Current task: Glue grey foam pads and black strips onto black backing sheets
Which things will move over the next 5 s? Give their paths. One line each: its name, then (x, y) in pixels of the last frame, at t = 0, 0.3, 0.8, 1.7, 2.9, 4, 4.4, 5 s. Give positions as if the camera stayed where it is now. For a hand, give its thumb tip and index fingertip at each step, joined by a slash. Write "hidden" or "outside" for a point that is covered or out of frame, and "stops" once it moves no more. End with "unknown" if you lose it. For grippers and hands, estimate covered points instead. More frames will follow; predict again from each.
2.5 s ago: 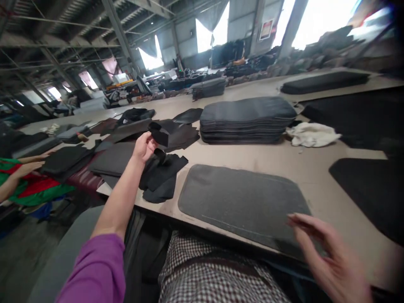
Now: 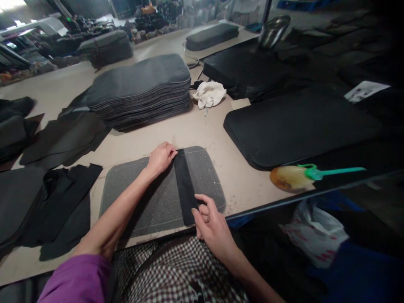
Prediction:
black fabric strip: hidden hidden hidden hidden (75, 240) outside outside (120, 239)
left hand: (175, 153)/(174, 154) (177, 153)/(176, 151) (180, 163)/(179, 161) (89, 174)/(95, 162) (84, 266)/(90, 255) (105, 292)/(122, 266) (100, 253)/(118, 242) (118, 184)/(119, 186)
right hand: (194, 209)/(193, 199) (193, 211)/(194, 202) (191, 217)/(194, 211) (187, 216)/(197, 219) (86, 233)/(96, 210) (117, 244)/(112, 238) (107, 243)/(110, 242) (121, 248)/(131, 217)

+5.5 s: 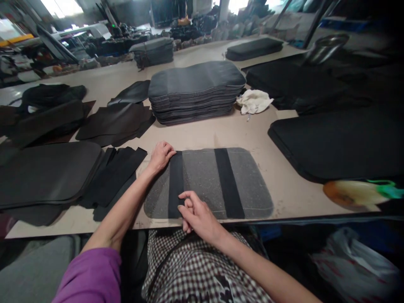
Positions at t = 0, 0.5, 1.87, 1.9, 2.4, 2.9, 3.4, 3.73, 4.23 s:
glue bottle with green nozzle: (355, 194) (355, 194) (355, 194) (355, 194) (355, 194) (356, 191) outside outside outside
black fabric strip: (176, 183) (176, 183) (176, 184) (176, 183) (191, 181) stops
black backing sheet with printed text: (338, 145) (338, 145) (338, 145) (338, 145) (338, 145) (338, 145) (330, 144) (337, 140) (343, 136)
left hand: (175, 152)/(173, 154) (176, 154)/(176, 154) (176, 167)/(177, 159) (176, 166)/(177, 159) (180, 155)/(178, 153) (298, 160)/(289, 144) (299, 149)/(296, 153) (314, 153)/(300, 143) (338, 138)/(321, 142)
right hand: (179, 205)/(179, 200) (179, 207)/(180, 202) (171, 218)/(175, 219) (172, 218)/(175, 219) (330, 216)/(338, 211) (343, 192)/(377, 187) outside outside outside

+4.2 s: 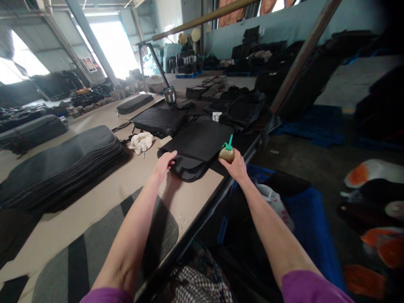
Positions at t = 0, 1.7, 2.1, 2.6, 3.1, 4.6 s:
black backing sheet with printed text: (197, 141) (152, 189) (84, 225) (114, 251) (110, 254) (128, 241)
left hand: (177, 155)/(176, 159) (69, 219)/(74, 222) outside outside outside outside

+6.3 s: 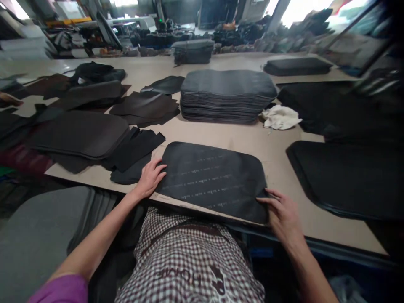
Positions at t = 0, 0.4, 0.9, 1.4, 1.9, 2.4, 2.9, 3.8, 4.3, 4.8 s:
left hand: (164, 172)/(167, 166) (183, 161)/(184, 147) (186, 163)/(187, 152) (189, 167)/(190, 158) (189, 167)/(190, 158) (191, 169)/(193, 162) (158, 147)/(161, 145) (184, 159)/(184, 148) (179, 179)/(181, 164) (139, 158)/(139, 149)
right hand: (271, 203)/(261, 200) (213, 171)/(218, 158) (239, 173)/(247, 163) (239, 188)/(243, 182) (271, 198)/(272, 195) (244, 185)/(250, 176) (254, 185)/(261, 174) (237, 177)/(247, 165) (246, 199)/(247, 180) (242, 190)/(245, 177)

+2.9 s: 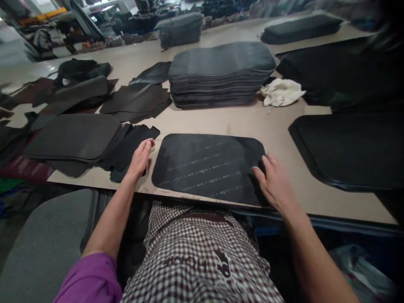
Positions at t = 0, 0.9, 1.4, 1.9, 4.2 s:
left hand: (151, 142)/(155, 140) (180, 151)/(179, 139) (176, 172)/(178, 157) (134, 155)/(133, 146) (68, 175)/(68, 170)
right hand: (254, 169)/(262, 156) (237, 163)/(247, 149) (247, 184)/(247, 165) (242, 176)/(245, 162) (221, 171)/(224, 160)

